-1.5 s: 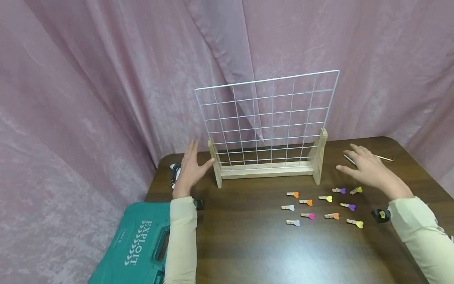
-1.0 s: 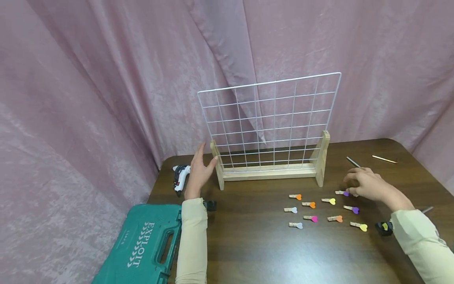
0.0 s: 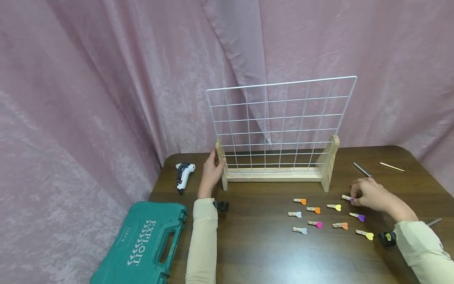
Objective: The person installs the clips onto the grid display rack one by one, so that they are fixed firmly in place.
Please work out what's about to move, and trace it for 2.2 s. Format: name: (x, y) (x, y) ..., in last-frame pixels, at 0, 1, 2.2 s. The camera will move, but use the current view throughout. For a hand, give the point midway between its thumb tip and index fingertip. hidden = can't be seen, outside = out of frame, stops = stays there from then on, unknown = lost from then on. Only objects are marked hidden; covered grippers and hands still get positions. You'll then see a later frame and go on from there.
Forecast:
wooden clip with purple heart: (348, 198) (359, 136) (287, 78)
right hand: (349, 201) (359, 136) (285, 74)

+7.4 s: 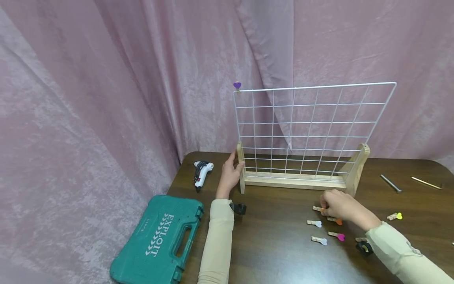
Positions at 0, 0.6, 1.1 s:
wooden clip with orange heart: (319, 209) (313, 182) (305, 157)
right hand: (321, 210) (313, 183) (305, 155)

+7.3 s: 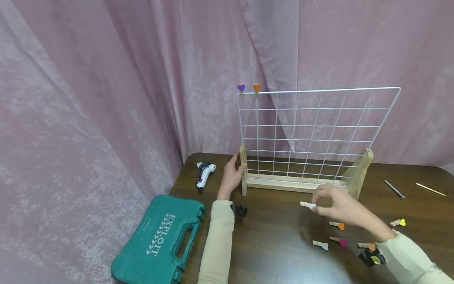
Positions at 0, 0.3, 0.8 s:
wooden clip with white heart: (309, 206) (311, 188) (298, 134)
right hand: (309, 208) (309, 185) (297, 133)

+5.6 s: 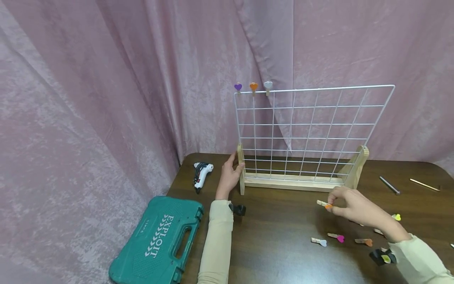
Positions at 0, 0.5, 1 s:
wooden clip with orange heart: (325, 205) (322, 179) (309, 138)
right hand: (326, 207) (321, 177) (310, 137)

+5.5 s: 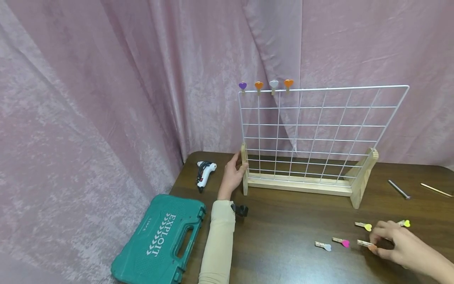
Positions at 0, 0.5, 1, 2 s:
wooden clip with salmon heart: (367, 245) (352, 208) (335, 159) (301, 85)
right hand: (368, 248) (354, 208) (335, 159) (301, 82)

